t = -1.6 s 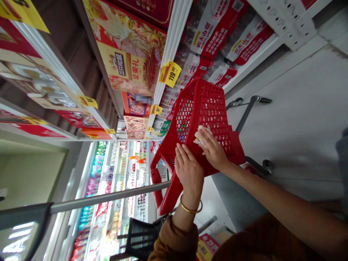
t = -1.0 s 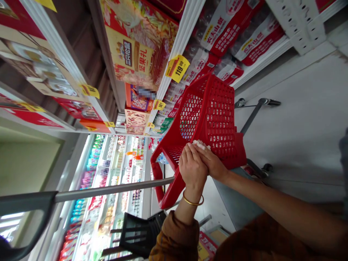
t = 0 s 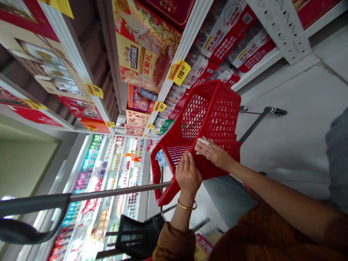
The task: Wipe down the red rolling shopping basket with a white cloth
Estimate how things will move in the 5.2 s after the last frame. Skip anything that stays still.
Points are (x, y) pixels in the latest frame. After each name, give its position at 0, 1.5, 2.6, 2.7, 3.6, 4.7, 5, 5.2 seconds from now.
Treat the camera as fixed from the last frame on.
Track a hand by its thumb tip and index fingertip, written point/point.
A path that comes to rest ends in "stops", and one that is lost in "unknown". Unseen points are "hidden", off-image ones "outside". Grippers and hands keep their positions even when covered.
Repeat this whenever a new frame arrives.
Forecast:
white cloth: (204, 143) (210, 133) (218, 117) (218, 120) (223, 109) (225, 112) (224, 112) (222, 117)
left hand: (193, 166)/(191, 151) (195, 153)/(194, 139) (202, 137)/(208, 124) (202, 137)/(208, 124) (207, 134)/(209, 123) (209, 136)/(213, 127) stops
right hand: (205, 153)/(195, 149) (211, 143)/(206, 134) (215, 128)/(218, 116) (215, 131)/(217, 119) (216, 118)/(220, 105) (222, 117)/(224, 107) (221, 119)/(220, 108) (220, 124)/(219, 114)

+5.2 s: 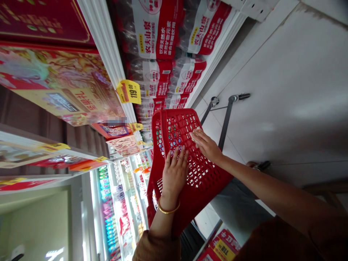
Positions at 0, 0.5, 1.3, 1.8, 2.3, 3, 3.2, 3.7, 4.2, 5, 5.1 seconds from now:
white cloth: (196, 134) (197, 142) (202, 127) (194, 121) (195, 136) (187, 120) (189, 125) (182, 117) (183, 127) (176, 119) (177, 122)
left hand: (189, 164)/(189, 151) (188, 165)/(188, 155) (198, 160)/(197, 148) (189, 150)/(188, 136) (187, 150)/(186, 140) (185, 148)/(186, 136) (185, 148)/(185, 137) (182, 147)/(182, 135) (178, 148)/(183, 134) (177, 153)/(181, 138) (177, 153)/(181, 138)
right hand: (198, 142)/(191, 133) (200, 151)/(194, 142) (206, 130)/(201, 118) (196, 129)/(189, 117) (200, 144)/(191, 135) (189, 130)/(180, 121) (192, 136)/(182, 128) (184, 127)/(175, 115) (188, 136)/(175, 129) (182, 128)/(168, 120) (183, 131)/(169, 124)

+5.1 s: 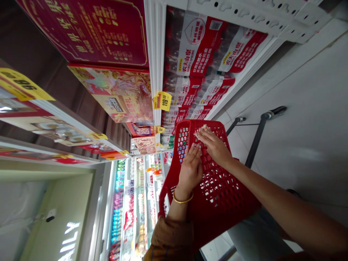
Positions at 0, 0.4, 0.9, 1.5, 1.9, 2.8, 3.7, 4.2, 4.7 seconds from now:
red rolling shopping basket: (206, 178) (206, 176) (205, 177) (202, 176) (194, 180) (187, 183) (184, 180) (183, 183) (182, 186)
white cloth: (202, 132) (201, 137) (196, 128) (194, 135) (193, 141) (200, 155) (204, 174) (200, 184) (195, 174)
left hand: (198, 161)/(204, 148) (199, 162)/(198, 146) (204, 166)/(196, 147) (204, 167)/(188, 158) (201, 165)/(187, 158) (210, 177)/(192, 162) (190, 200)/(186, 189) (191, 197)/(189, 187) (191, 198)/(188, 189)
right hand: (206, 142)/(195, 133) (206, 141)/(197, 132) (196, 138)/(186, 129) (198, 144)/(186, 139) (197, 149)/(187, 144) (203, 166)/(195, 159) (209, 181)/(197, 174) (204, 189)/(192, 182) (202, 177)/(190, 176)

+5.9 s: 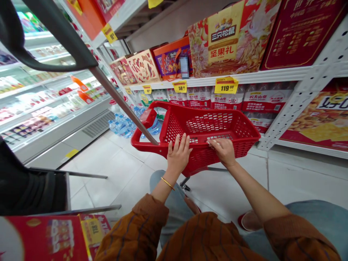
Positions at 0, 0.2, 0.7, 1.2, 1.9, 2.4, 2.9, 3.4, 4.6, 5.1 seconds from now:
red rolling shopping basket: (200, 136) (200, 137) (198, 137) (195, 137) (194, 140) (193, 139) (192, 137) (193, 136) (190, 137) (185, 137)
white cloth: (212, 143) (210, 144) (201, 145) (196, 146) (184, 146) (180, 147) (172, 145) (179, 145) (192, 137) (178, 146)
left hand: (190, 149)/(191, 137) (187, 151)/(189, 140) (188, 151)/(189, 143) (180, 151)/(177, 138) (175, 154)/(172, 144) (174, 158)/(169, 143) (176, 164)/(164, 142) (176, 157)/(170, 141) (185, 155)/(181, 142) (180, 159)/(178, 144)
right hand: (213, 145)/(209, 141) (211, 146)/(207, 142) (201, 147)/(198, 143) (197, 147)/(193, 143) (184, 149)/(181, 145) (182, 151)/(177, 144) (171, 149)/(166, 141) (182, 146)/(178, 141) (197, 133)/(197, 119) (182, 153)/(177, 145)

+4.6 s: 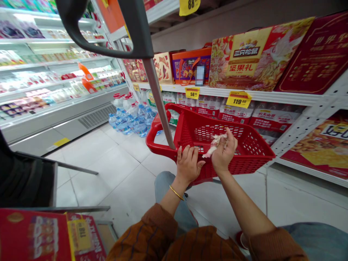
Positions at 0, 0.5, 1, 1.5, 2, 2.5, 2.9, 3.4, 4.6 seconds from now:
white cloth: (215, 144) (197, 151) (194, 152) (190, 153) (195, 153) (200, 154) (198, 153) (199, 154) (213, 155)
left hand: (204, 161)/(198, 147) (200, 164)/(196, 148) (199, 167)/(189, 144) (195, 163)/(188, 146) (193, 160)/(191, 148) (193, 158)/(192, 148) (192, 158)/(190, 148) (193, 160)/(190, 148) (202, 155)/(202, 147)
right hand: (220, 141)/(223, 127) (201, 158)/(196, 150) (195, 155)/(192, 152) (192, 158)/(187, 150) (199, 156)/(194, 149) (202, 156)/(198, 149) (198, 156)/(197, 149) (198, 158)/(196, 151) (216, 157)/(211, 151)

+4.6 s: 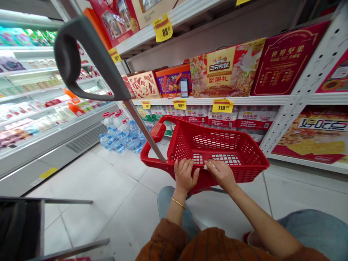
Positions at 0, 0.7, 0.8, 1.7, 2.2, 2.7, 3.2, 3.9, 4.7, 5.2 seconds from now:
red rolling shopping basket: (206, 153) (205, 151) (205, 151) (204, 153) (203, 153) (202, 152) (199, 154) (195, 154) stops
white cloth: (207, 166) (209, 163) (212, 163) (205, 165) (212, 167) (205, 166) (213, 168) (207, 169) (220, 172) (213, 168)
left hand: (196, 168)/(195, 160) (193, 163)/(193, 159) (193, 163)/(193, 159) (203, 171)/(201, 160) (203, 172)/(202, 163) (199, 170)/(202, 163) (198, 171)/(200, 164) (206, 178)/(204, 163) (206, 176)/(207, 166) (206, 176)/(207, 166)
right hand: (210, 168)/(205, 162) (210, 166)/(205, 160) (212, 165)/(208, 160) (208, 171)/(202, 164) (216, 174)/(208, 168) (208, 173)/(202, 165) (218, 175)/(211, 168) (209, 175)/(205, 166) (222, 176)/(218, 168) (216, 174)/(212, 167)

